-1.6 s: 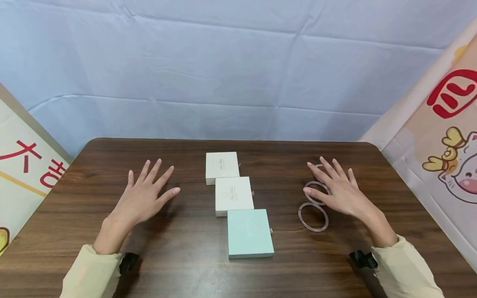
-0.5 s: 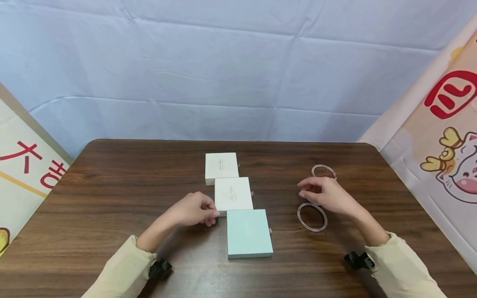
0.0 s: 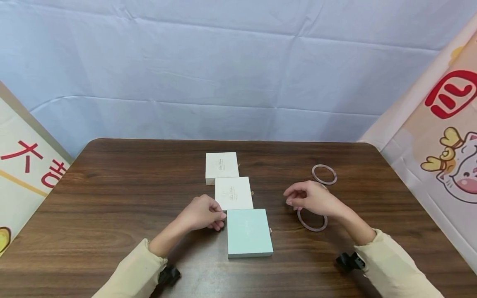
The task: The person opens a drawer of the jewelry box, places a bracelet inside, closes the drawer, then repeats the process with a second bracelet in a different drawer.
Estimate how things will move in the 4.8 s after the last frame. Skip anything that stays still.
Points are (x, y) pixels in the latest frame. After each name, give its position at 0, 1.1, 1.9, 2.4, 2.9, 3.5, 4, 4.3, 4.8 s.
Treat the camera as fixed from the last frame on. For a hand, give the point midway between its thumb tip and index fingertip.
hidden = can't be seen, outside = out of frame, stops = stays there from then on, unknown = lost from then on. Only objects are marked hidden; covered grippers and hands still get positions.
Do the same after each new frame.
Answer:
mint green jewelry box drawer: (269, 230) (269, 230) (269, 230) (269, 231) (271, 231) (277, 231) (282, 231) (285, 232) (286, 232)
right hand: (292, 199) (276, 223) (275, 228) (275, 228) (280, 228) (293, 227) (302, 228) (306, 228) (309, 229)

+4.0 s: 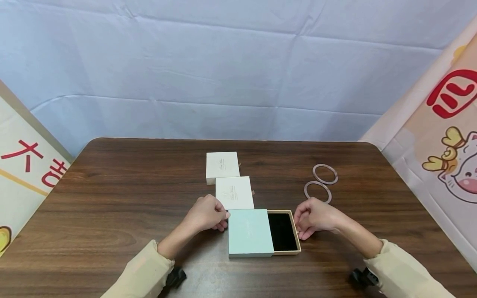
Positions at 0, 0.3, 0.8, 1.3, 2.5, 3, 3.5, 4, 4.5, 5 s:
pale lilac bangle bracelet: (314, 216) (314, 216) (314, 216) (314, 216) (314, 216) (313, 217) (314, 216) (313, 210) (313, 205) (303, 211)
right hand: (303, 228) (307, 228) (310, 228) (311, 227) (328, 206) (326, 210) (327, 209) (327, 200) (327, 194) (319, 199)

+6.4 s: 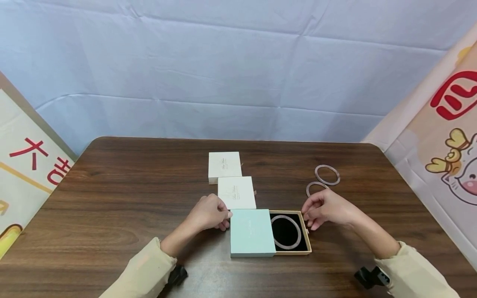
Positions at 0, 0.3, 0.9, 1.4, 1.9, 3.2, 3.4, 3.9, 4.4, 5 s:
mint green jewelry box drawer: (289, 232) (289, 232) (289, 232) (289, 232) (285, 231) (274, 231) stops
left hand: (235, 218) (235, 219) (235, 219) (235, 219) (235, 219) (235, 219) (235, 219) (235, 219) (230, 212) (221, 196)
right hand: (309, 216) (313, 219) (311, 228) (309, 227) (302, 226) (280, 227) (278, 228) (277, 224) (282, 217) (286, 215)

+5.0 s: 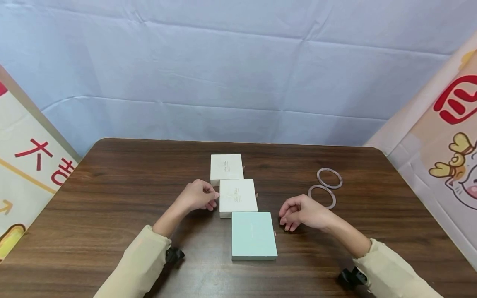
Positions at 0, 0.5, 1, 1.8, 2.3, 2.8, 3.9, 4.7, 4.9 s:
right hand: (287, 218) (287, 216) (282, 205) (268, 193) stops

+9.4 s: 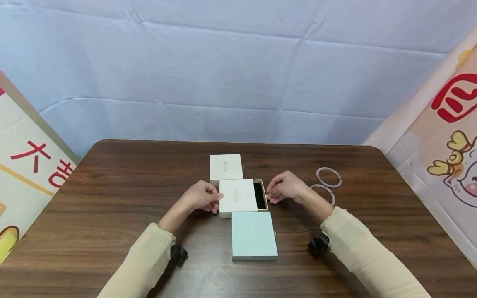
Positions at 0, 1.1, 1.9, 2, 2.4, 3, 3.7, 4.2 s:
white jewelry box drawer: (260, 195) (269, 196) stops
right hand: (274, 194) (290, 194) (295, 194) (295, 194) (296, 193) (302, 183) (325, 176) (333, 182)

